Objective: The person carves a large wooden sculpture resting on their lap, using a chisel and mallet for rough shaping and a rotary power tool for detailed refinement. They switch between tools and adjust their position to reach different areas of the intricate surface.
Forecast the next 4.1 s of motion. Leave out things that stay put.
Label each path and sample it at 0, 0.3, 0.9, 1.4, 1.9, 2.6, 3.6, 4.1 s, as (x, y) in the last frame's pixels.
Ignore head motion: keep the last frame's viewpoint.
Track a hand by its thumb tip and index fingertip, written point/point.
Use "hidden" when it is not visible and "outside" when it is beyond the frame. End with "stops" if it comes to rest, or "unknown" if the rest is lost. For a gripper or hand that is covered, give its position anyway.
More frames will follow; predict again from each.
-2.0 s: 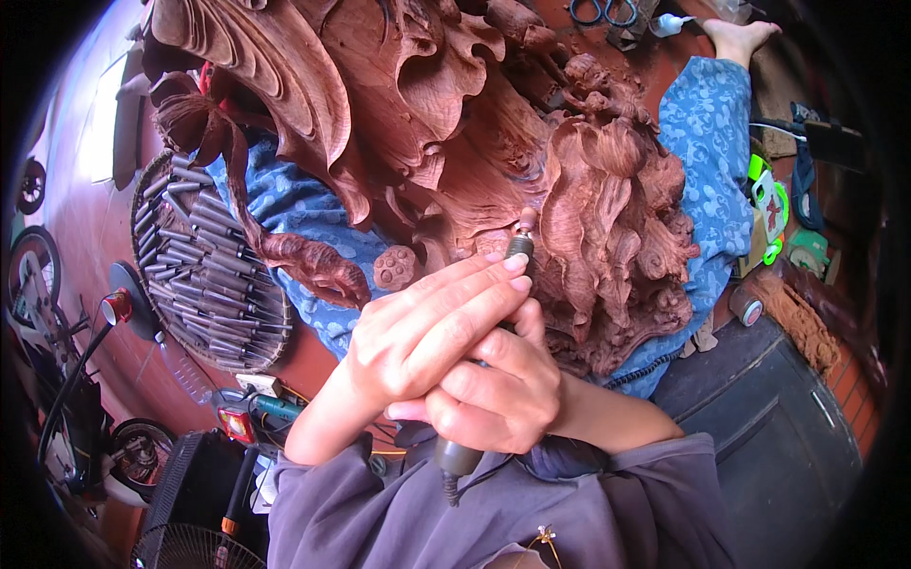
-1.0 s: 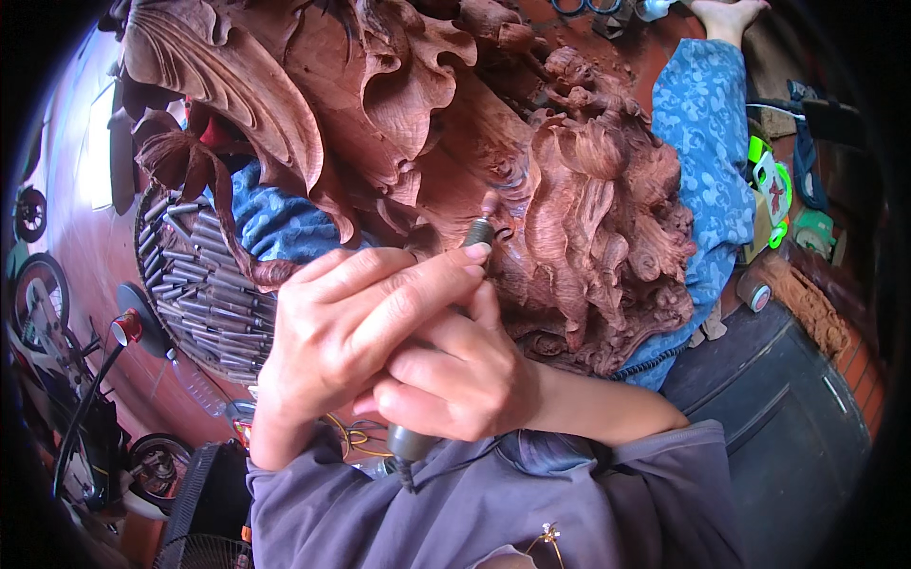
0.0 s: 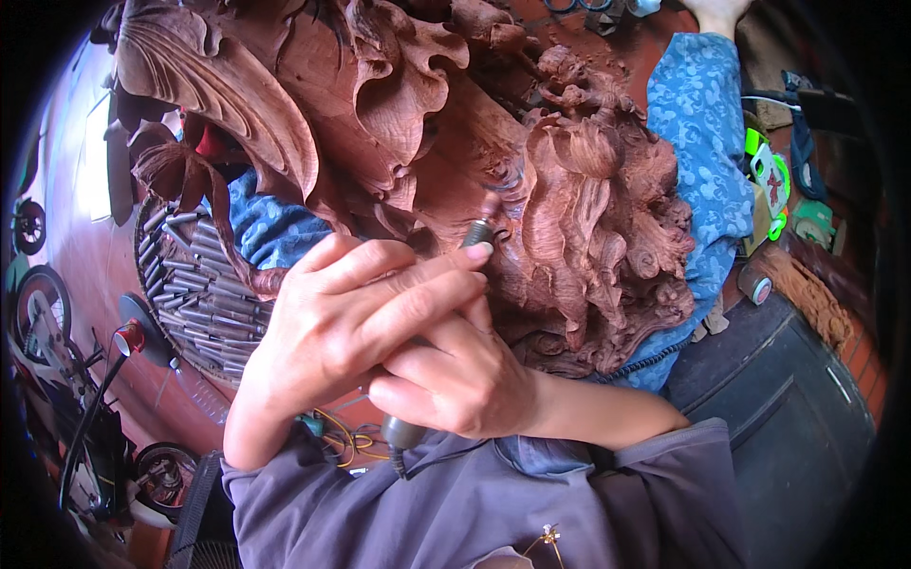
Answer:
dark gray corded rotary tool: (443, 326) (455, 334) (436, 315) (431, 309) (445, 323) (419, 293) (428, 291) (427, 297)
left hand: (422, 338)/(470, 270) (431, 340)/(479, 283) (415, 324)/(462, 237) (414, 312)/(452, 241) (417, 335)/(467, 253) (388, 297)/(429, 217) (396, 287)/(434, 207) (395, 293)/(439, 216)
right hand: (386, 396)/(390, 381) (393, 393)/(394, 377) (382, 388)/(379, 371) (371, 379)/(371, 365) (388, 396)/(372, 370) (369, 381)/(360, 367) (381, 379)/(375, 362) (382, 382)/(376, 368)

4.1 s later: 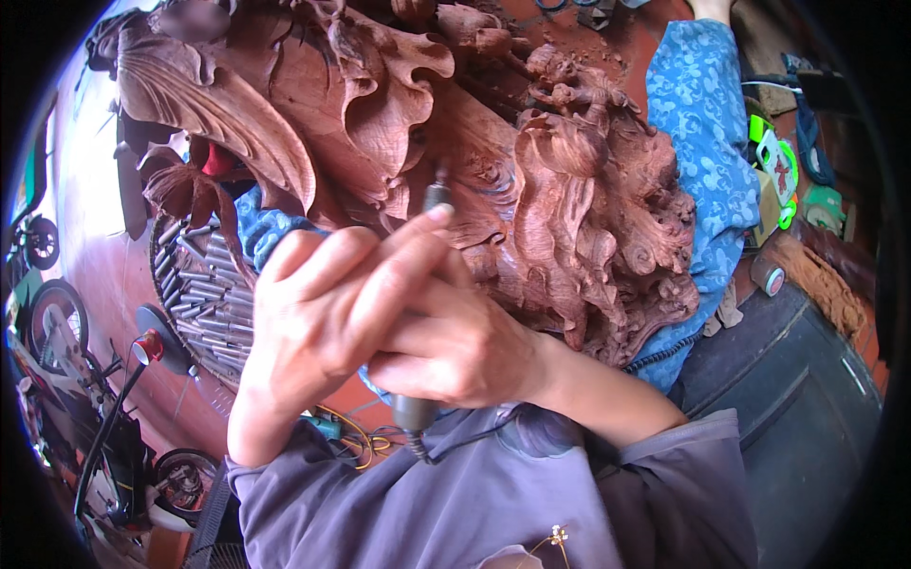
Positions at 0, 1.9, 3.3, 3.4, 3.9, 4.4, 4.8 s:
dark gray corded rotary tool: (426, 300) (448, 322) (415, 312) (432, 317) (426, 318) (427, 317) (414, 306)
left hand: (395, 297)/(432, 222) (423, 325)/(463, 242) (395, 314)/(422, 246) (409, 329)/(442, 259) (401, 333)/(435, 262) (399, 321)/(430, 255) (389, 314)/(422, 239)
right hand: (386, 382)/(380, 370) (396, 403)/(393, 378) (373, 391)/(365, 368) (386, 393)/(375, 367) (379, 398)/(371, 371) (383, 395)/(369, 373) (370, 393)/(358, 375)

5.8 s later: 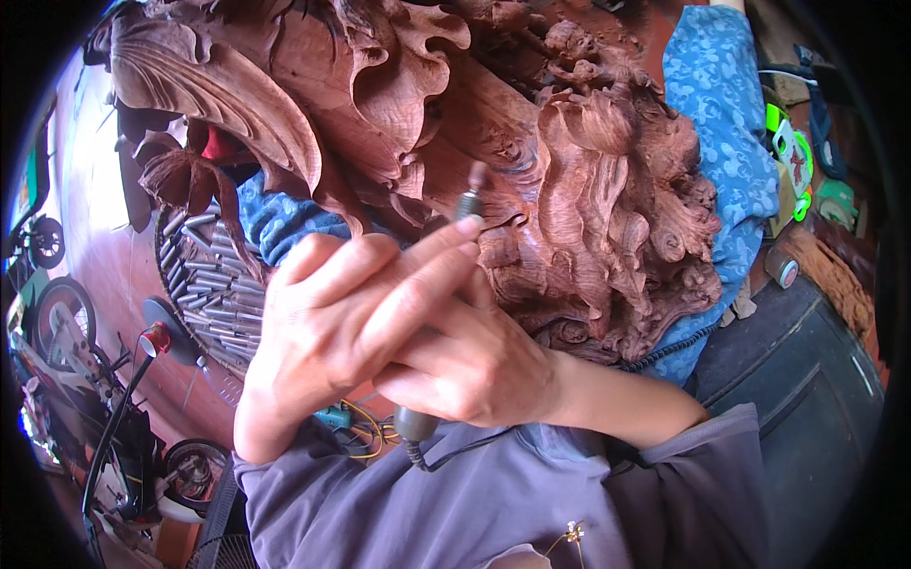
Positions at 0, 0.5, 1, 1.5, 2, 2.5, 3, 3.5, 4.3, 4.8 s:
dark gray corded rotary tool: (444, 307) (454, 299) (452, 294) (429, 285) (434, 292) (438, 300) (447, 305) (444, 304) (450, 312) (459, 321)
left hand: (410, 312)/(451, 238) (421, 302)/(453, 238) (412, 297)/(454, 223) (397, 294)/(433, 215) (405, 300)/(435, 225) (411, 305)/(435, 232) (427, 305)/(449, 245) (419, 309)/(444, 250) (421, 323)/(460, 254) (434, 328)/(474, 265)
right hand: (388, 389)/(380, 373) (405, 382)/(389, 365) (408, 379)/(399, 368) (395, 372)/(383, 360) (402, 385)/(392, 371) (408, 391)/(394, 375) (406, 390)/(394, 371) (400, 386)/(387, 366) stops

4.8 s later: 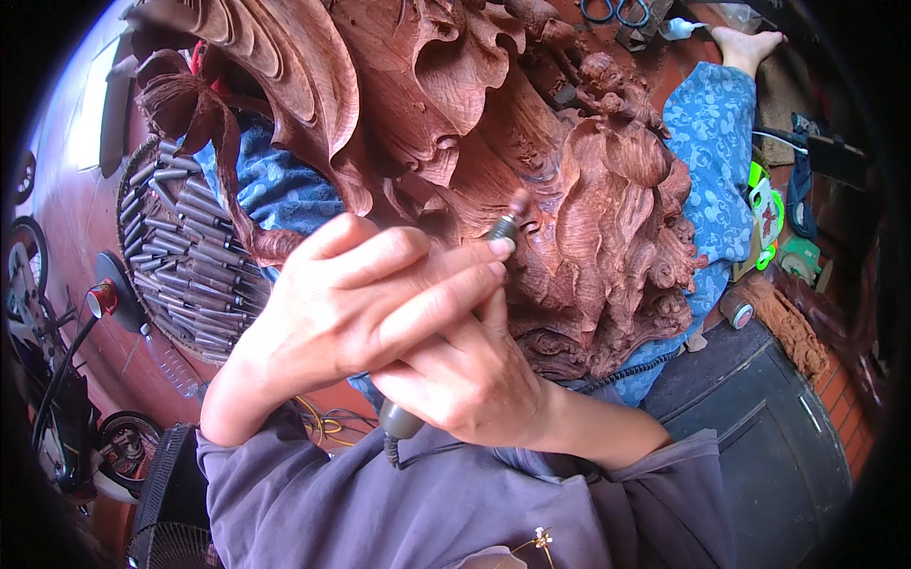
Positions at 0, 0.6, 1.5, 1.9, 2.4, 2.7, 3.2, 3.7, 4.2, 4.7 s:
dark gray corded rotary tool: (455, 319) (447, 324) (456, 322) (461, 321) (457, 308) (462, 309) (463, 304) (443, 298) (461, 307) (476, 304)
left hand: (428, 323)/(486, 262) (418, 329)/(476, 270) (429, 326)/(484, 269) (425, 324)/(488, 268) (413, 318)/(479, 252) (431, 305)/(485, 251) (427, 307)/(486, 241) (417, 305)/(474, 234) (436, 308)/(477, 250) (442, 312)/(496, 250)
right hand: (382, 387)/(368, 358) (382, 387)/(371, 365) (382, 389)/(370, 359) (381, 387)/(376, 355) (383, 385)/(370, 355) (392, 390)/(377, 364) (394, 387)/(379, 364) (383, 391)/(369, 369) (410, 388)/(395, 374) (423, 386)/(404, 370)

